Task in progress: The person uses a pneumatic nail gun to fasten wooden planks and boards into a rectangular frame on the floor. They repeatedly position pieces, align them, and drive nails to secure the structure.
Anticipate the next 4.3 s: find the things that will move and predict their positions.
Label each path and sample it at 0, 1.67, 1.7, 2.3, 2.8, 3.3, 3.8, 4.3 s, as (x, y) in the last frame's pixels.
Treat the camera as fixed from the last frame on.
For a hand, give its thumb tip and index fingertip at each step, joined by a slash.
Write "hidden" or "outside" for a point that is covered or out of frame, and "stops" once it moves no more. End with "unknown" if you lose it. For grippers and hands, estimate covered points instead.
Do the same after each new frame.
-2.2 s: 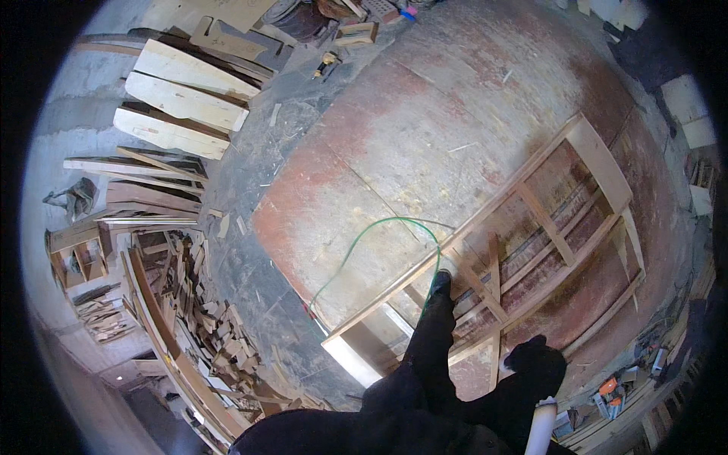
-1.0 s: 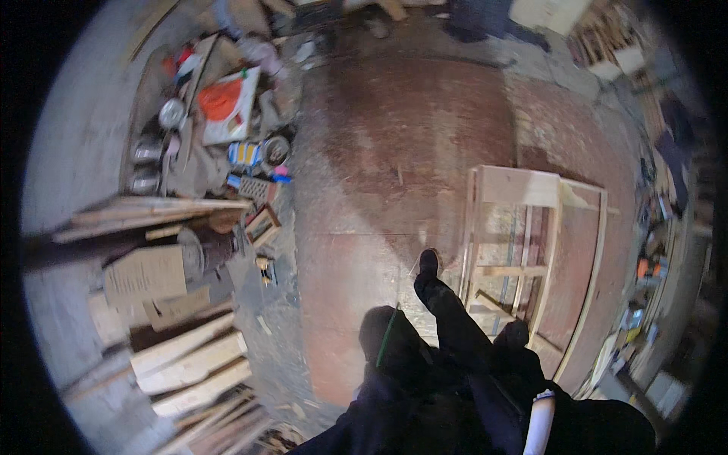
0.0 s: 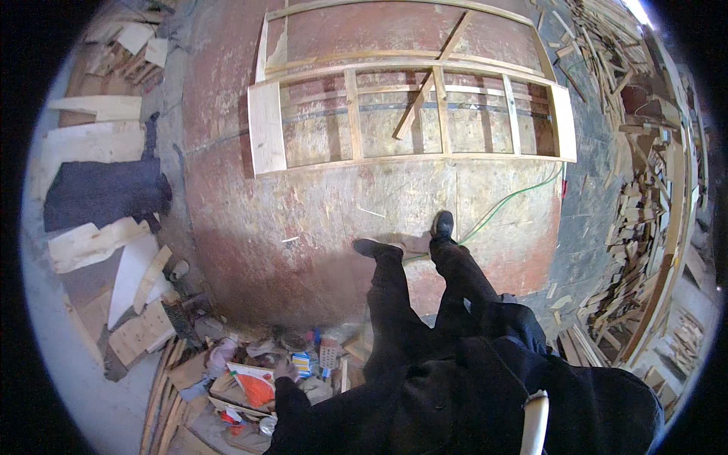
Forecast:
red pneumatic nail gun: (508, 300) (479, 216) (478, 214) (486, 215) (488, 209) stops
narrow wooden slat: (431, 77) (431, 77) (431, 77) (440, 73) (441, 88) (426, 80) (427, 88) (438, 90)
green air hose: (500, 205) (514, 195) (513, 196) (514, 188) (512, 188) (513, 188) (513, 182) (512, 182)
left hand: (283, 351)/(284, 351) (400, 129)/(394, 128) (404, 125)/(398, 124) (416, 112)/(407, 107) (423, 116)/(421, 118) (423, 115)/(422, 118) (431, 110)/(436, 111) (436, 116)/(435, 114)
right hand: (510, 320)/(516, 318) (479, 234)/(486, 230) (479, 230)/(487, 225) (481, 228)/(487, 222) (484, 226)/(489, 220) (485, 228)/(490, 221) (486, 222)/(488, 217) (487, 223)/(488, 215)

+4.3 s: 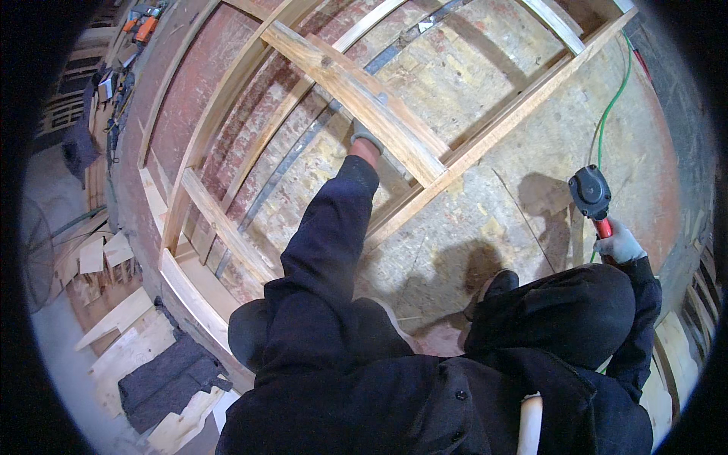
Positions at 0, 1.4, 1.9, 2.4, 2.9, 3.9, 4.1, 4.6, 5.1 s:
red pneumatic nail gun: (594, 201) (586, 202) (593, 194) (612, 200) (621, 216) (504, 229) (495, 230) (493, 227) (488, 226)
narrow wooden slat: (332, 57) (324, 53) (316, 49) (327, 57) stops
green air hose: (603, 123) (608, 122) (605, 121) (607, 116) (552, 315) (561, 308) (565, 290) (566, 280) (566, 278)
left hand: (375, 99)/(377, 94) (373, 104)/(388, 98) (381, 102)/(391, 93) (372, 112)/(384, 107) (367, 111)/(380, 111) (371, 107)/(383, 114) (380, 99)/(393, 108) (383, 95)/(397, 103) (386, 95)/(398, 104)
right hand: (598, 249)/(593, 224) (596, 250)/(592, 225) (599, 242)/(598, 218) (619, 230)/(618, 220) (622, 217)/(622, 227) (506, 235)/(502, 245) (495, 239)/(490, 238) (493, 234)/(490, 246) (487, 234)/(481, 242)

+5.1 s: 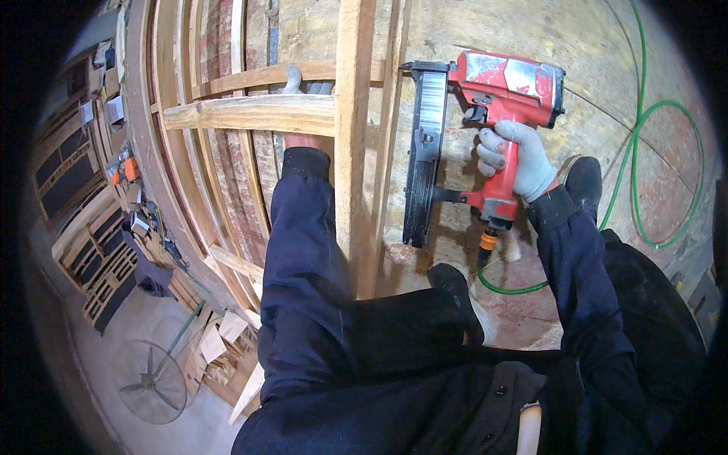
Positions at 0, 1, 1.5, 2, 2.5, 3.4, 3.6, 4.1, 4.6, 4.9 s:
red pneumatic nail gun: (495, 111) (486, 124) (487, 127) (488, 126) (537, 80) hidden hidden hidden hidden hidden
green air hose: (637, 127) (636, 139) (635, 136) (636, 129) (681, 133) outside hidden hidden hidden hidden
left hand: (288, 68)/(314, 62) (286, 68)/(315, 60) (292, 69)/(312, 65) (287, 70)/(308, 64) (334, 141)/(337, 146) (402, 419)/(411, 417) (414, 440)/(424, 436) outside (452, 436)/(510, 404) (204, 335)/(267, 317)
right hand: (501, 121)/(500, 135) (496, 135)/(494, 149) (495, 135)/(498, 157) (495, 138)/(467, 139) (547, 99)/(558, 128) unknown

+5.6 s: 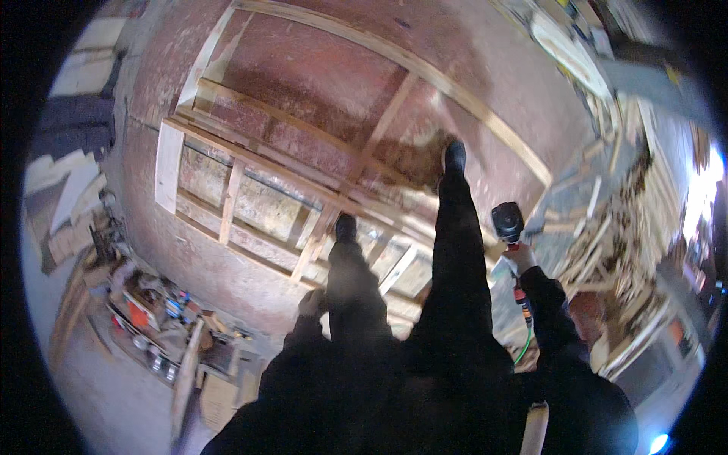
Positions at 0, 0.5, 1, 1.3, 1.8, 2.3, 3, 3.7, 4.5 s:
red pneumatic nail gun: (510, 231) (426, 75) (410, 72) (414, 100) (392, 168) (390, 168) (389, 166) (358, 254) (352, 240)
green air hose: (526, 347) (452, 255) (453, 254) (443, 248) (346, 283) (344, 286) (348, 292) (319, 296) (393, 308)
left hand: (319, 290)/(325, 290) (377, 308)/(380, 309) (392, 313)/(394, 312) (379, 287)/(375, 284) (414, 232)/(415, 227) (399, 230)/(404, 227) (400, 230)/(406, 227) (318, 277)/(314, 270) (342, 282)/(346, 275)
right hand: (504, 247)/(507, 241) (431, 95)/(435, 90) (418, 89)/(421, 88) (418, 115)/(420, 109) (405, 173)/(391, 157) (402, 174)/(390, 159) (401, 172)/(399, 162) (362, 271)/(358, 248) (354, 256)/(358, 252)

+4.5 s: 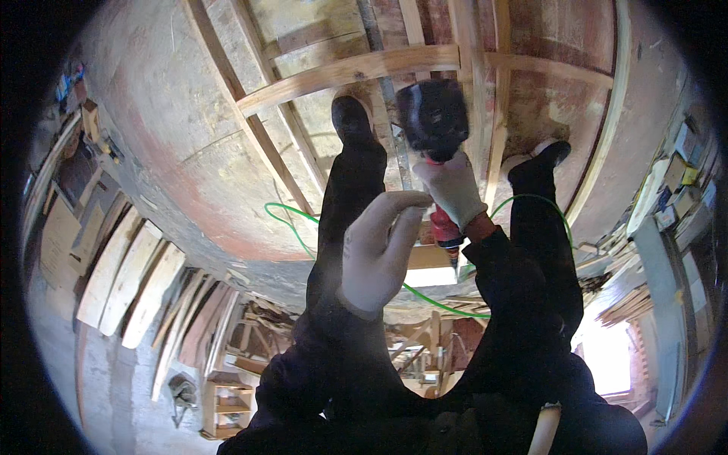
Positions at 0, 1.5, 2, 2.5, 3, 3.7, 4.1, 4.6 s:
red pneumatic nail gun: (435, 131) (705, 240) (449, 193) (421, 137) (416, 112) (419, 114) (444, 164) (686, 269)
green air hose: (432, 301) (484, 303) (316, 256) (462, 185) (475, 218) (480, 217) (485, 221) (648, 324)
left hand: (409, 213)/(422, 202) (504, 374)/(494, 366) (328, 302)/(330, 292) (337, 338)/(342, 325) (346, 345)/(350, 336) (351, 349)/(353, 340) (353, 331)/(348, 324) (377, 336)/(373, 322)
right hand: (417, 160)/(420, 156) (703, 246)/(695, 259) (425, 195)/(423, 201) (399, 131)/(397, 136) (395, 105)/(393, 112) (391, 105)/(390, 115) (414, 163)/(413, 170) (673, 282)/(693, 264)

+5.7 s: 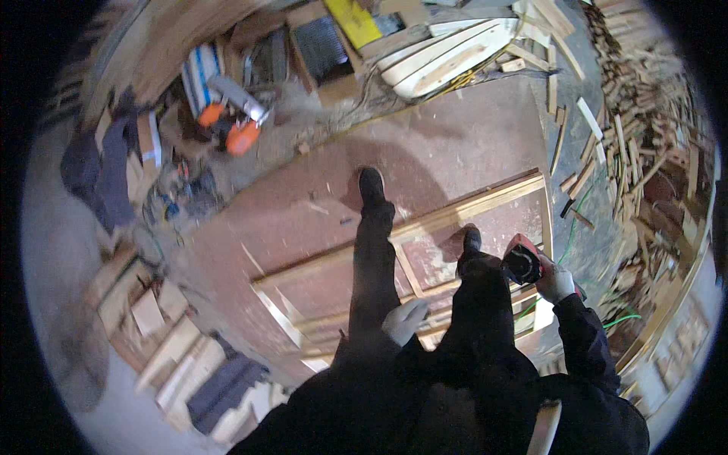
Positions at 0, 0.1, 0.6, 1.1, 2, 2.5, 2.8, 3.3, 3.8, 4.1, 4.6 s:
red pneumatic nail gun: (526, 264) (510, 253) (484, 250) (453, 376) (322, 341) (308, 322) (333, 299) (359, 245) (363, 229) (367, 227) (372, 217)
green air hose: (620, 320) (618, 312) (584, 275) (481, 349) (598, 72) (473, 178) (461, 244) (455, 274) (504, 302) (511, 298) (505, 303)
left hand: (429, 313)/(433, 307) (401, 305)/(407, 300) (357, 261)/(359, 265) (320, 278)/(313, 274) outside (460, 139)/(459, 125) (456, 231)/(451, 223) (422, 240)/(420, 233) (408, 250)/(405, 245) (399, 250)/(399, 246) (398, 259)/(401, 256)
right hand: (538, 274)/(537, 257) (522, 264)/(522, 246) (464, 271)/(485, 241) (439, 379)/(431, 382) (321, 343)/(315, 342) (308, 325)/(304, 322) (331, 301)/(330, 299) (362, 246)/(362, 243) (368, 230)/(369, 226) (367, 230)/(370, 225) (368, 218)/(374, 213)

